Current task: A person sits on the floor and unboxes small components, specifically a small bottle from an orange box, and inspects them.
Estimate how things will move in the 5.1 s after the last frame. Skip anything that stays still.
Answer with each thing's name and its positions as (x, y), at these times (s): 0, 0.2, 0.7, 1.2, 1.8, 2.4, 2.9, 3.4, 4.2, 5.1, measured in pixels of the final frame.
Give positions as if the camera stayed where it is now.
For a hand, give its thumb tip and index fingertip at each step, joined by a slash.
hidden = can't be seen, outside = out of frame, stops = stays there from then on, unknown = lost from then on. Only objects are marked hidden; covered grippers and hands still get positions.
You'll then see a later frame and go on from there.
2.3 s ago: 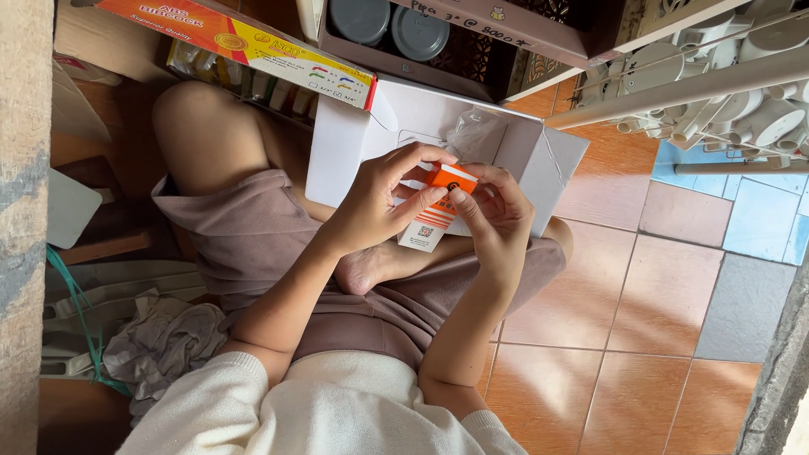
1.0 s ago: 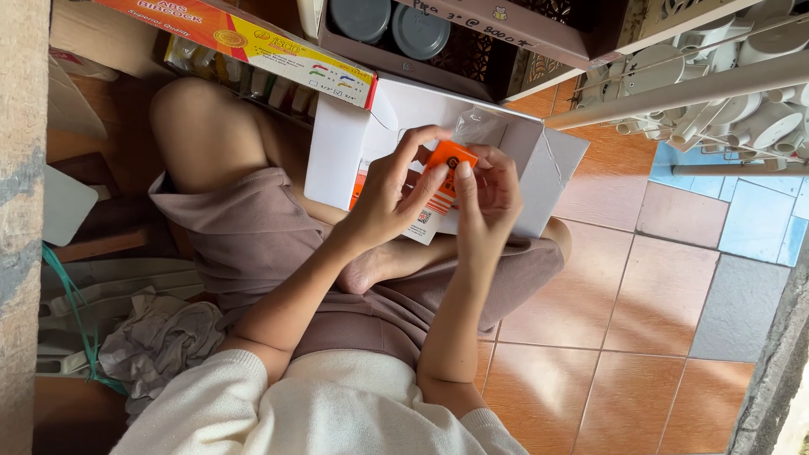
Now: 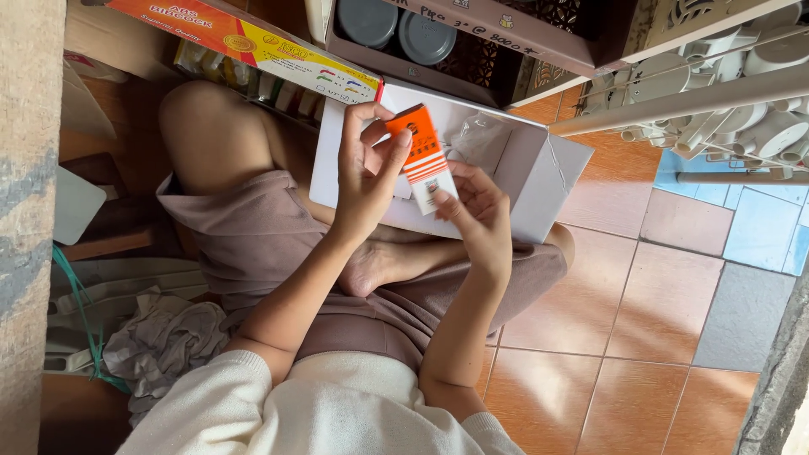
orange and white glue box: (422, 159) (432, 153) (425, 148) (457, 167) (431, 157) (426, 179) (435, 162) (443, 159) (449, 160) (452, 155)
left hand: (405, 134)/(388, 116) (403, 146)/(417, 104) (401, 142)/(420, 98) (428, 176)/(446, 138) (421, 177)/(413, 85) (409, 205)/(422, 105) (420, 153)/(407, 122) (415, 139)/(407, 130) (413, 144)/(413, 124) (419, 145)/(412, 128)
right hand: (435, 193)/(442, 166) (439, 192)/(439, 169) (430, 210)/(426, 179) (480, 200)/(428, 174) (416, 227)/(435, 202) (409, 256)/(423, 215) (457, 212)/(462, 191) (475, 194)/(478, 177) (502, 193)/(485, 174) (500, 180)/(477, 170)

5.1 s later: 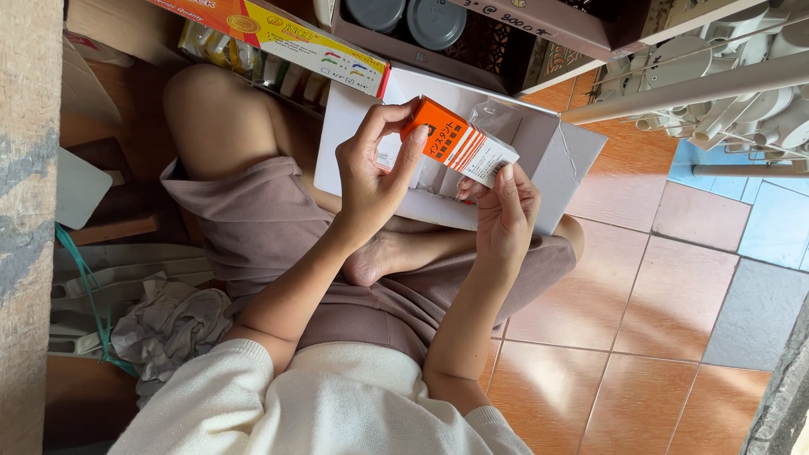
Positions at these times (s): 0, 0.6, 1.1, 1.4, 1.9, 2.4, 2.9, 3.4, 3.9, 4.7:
orange and white glue box: (460, 143) (436, 150) (441, 152) (455, 151) (452, 139) (469, 147) (468, 146) (466, 134) (463, 143) (446, 157)
left hand: (427, 131)/(420, 114) (414, 130)/(396, 93) (443, 163)/(429, 90) (446, 168)/(428, 78) (450, 163)/(441, 103) (442, 170)/(459, 122) (438, 163)/(459, 126) (450, 159)/(454, 112) (449, 167)/(453, 128) (446, 156)/(441, 149)
right hand: (509, 170)/(485, 160) (462, 204)/(452, 187) (440, 216)/(428, 192) (450, 197)/(438, 184) (442, 195)/(431, 171) (470, 195)/(443, 173) (470, 196)/(440, 175) (456, 170)/(442, 189) (458, 172)/(447, 201) (431, 196)/(436, 204)

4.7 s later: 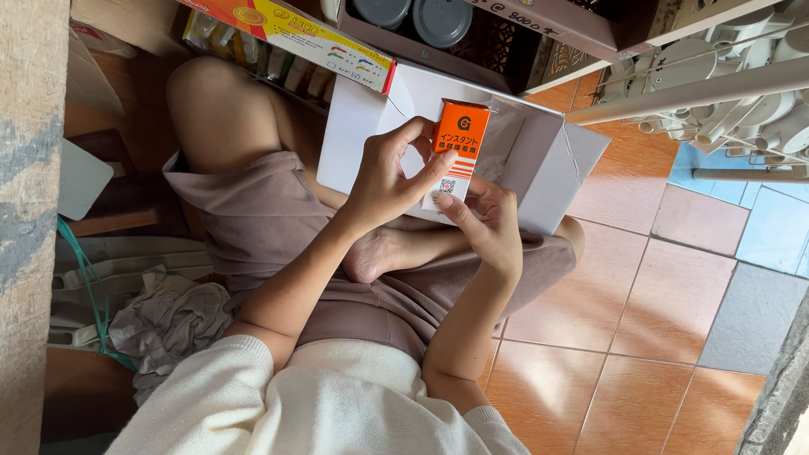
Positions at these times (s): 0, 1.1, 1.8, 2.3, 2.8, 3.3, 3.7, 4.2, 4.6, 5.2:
orange and white glue box: (454, 157) (454, 148) (456, 143) (461, 140) (467, 144) (462, 142) (450, 152) (465, 172) (445, 154) (451, 151)
left hand: (454, 156)/(448, 149) (448, 151)/(440, 88) (447, 150)/(437, 91) (442, 144)/(434, 80) (445, 154)/(441, 95) (432, 142)/(436, 92) (444, 149)/(443, 98) (477, 196)/(467, 133) (459, 179)/(454, 142) (433, 143)/(416, 121)
right hand: (437, 196)/(441, 204) (503, 171)/(510, 154) (479, 165)/(504, 136) (476, 181)/(504, 164) (486, 180)/(507, 172) (487, 183)/(512, 144) (409, 201)/(430, 164) (443, 169)/(461, 167) (425, 162)/(453, 168) (473, 169)/(488, 152)

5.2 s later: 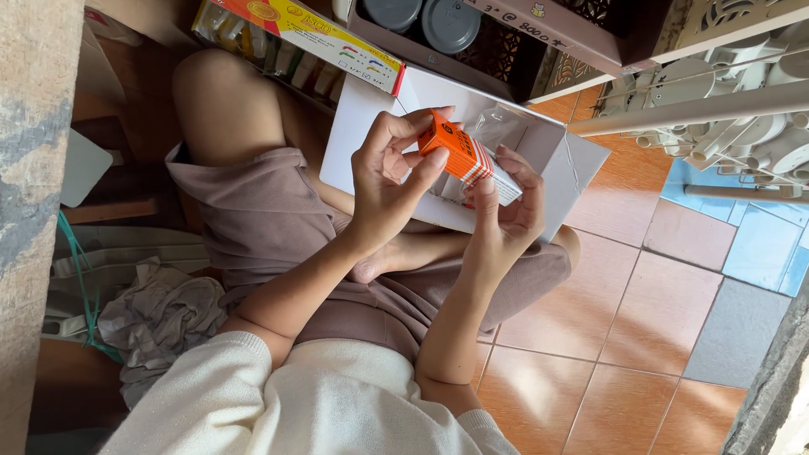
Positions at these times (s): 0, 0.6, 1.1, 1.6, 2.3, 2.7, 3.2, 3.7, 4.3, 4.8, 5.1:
orange and white glue box: (468, 158) (476, 158) (474, 162) (462, 156) (467, 168) (465, 156) (466, 151) (449, 141) (461, 180) (454, 202) (422, 146)
left hand: (453, 150)/(436, 128) (439, 140)/(434, 124) (443, 154)/(448, 118) (458, 164)/(452, 118) (450, 158)/(455, 133) (441, 153)/(447, 121) (429, 158)/(432, 92) (436, 117)/(428, 62) (458, 190)/(467, 150) (452, 226)/(467, 180) (393, 142)/(417, 91)
right hand: (488, 177)/(502, 161) (519, 191)/(511, 183) (503, 184)/(535, 156) (476, 178)/(525, 153) (508, 193)/(523, 185) (506, 188)/(518, 165) (506, 186)/(515, 177) (414, 196)/(480, 161) (408, 194)/(456, 176) (419, 183)/(449, 170) (420, 186)/(452, 173)

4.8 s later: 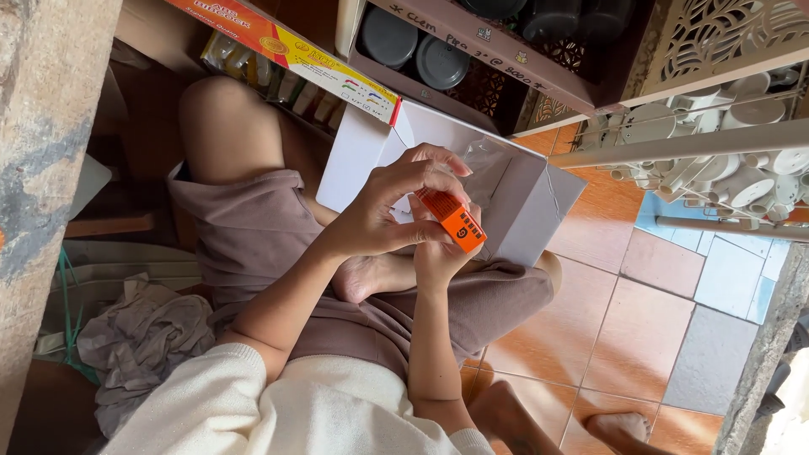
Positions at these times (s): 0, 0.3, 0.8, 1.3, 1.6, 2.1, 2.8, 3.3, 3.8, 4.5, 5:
orange and white glue box: (451, 219) (423, 167) (416, 163) (406, 167) (406, 168) (424, 162) outside outside outside outside outside
left hand: (451, 241)/(465, 199) (399, 162)/(421, 117) (393, 133)/(396, 81) (378, 115)/(426, 105) (384, 113)/(428, 112) (417, 101)/(483, 98) outside outside outside outside outside
right hand: (417, 201)/(446, 189) (420, 203)/(449, 192) (413, 205)/(442, 188) (388, 221)/(430, 185) (386, 224)/(441, 178) (415, 194)/(423, 168) outside outside outside outside outside

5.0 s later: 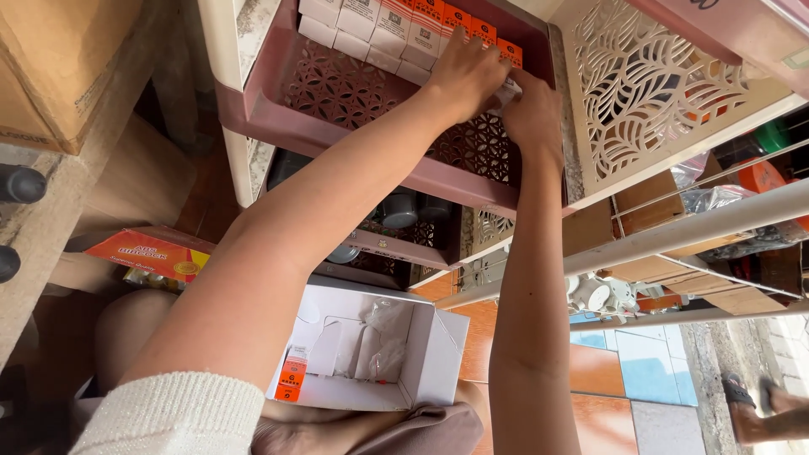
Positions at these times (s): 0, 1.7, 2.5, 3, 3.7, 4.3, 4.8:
orange and white glue box: (292, 374) (292, 374) (315, 360) (355, 347) (373, 376) (358, 372) (358, 369)
right hand: (523, 109)/(509, 70) (561, 135)/(554, 111) (314, 362)/(320, 329) (379, 328)/(374, 335) (406, 341)/(394, 340) (375, 371)/(376, 358) (372, 379)/(363, 357)

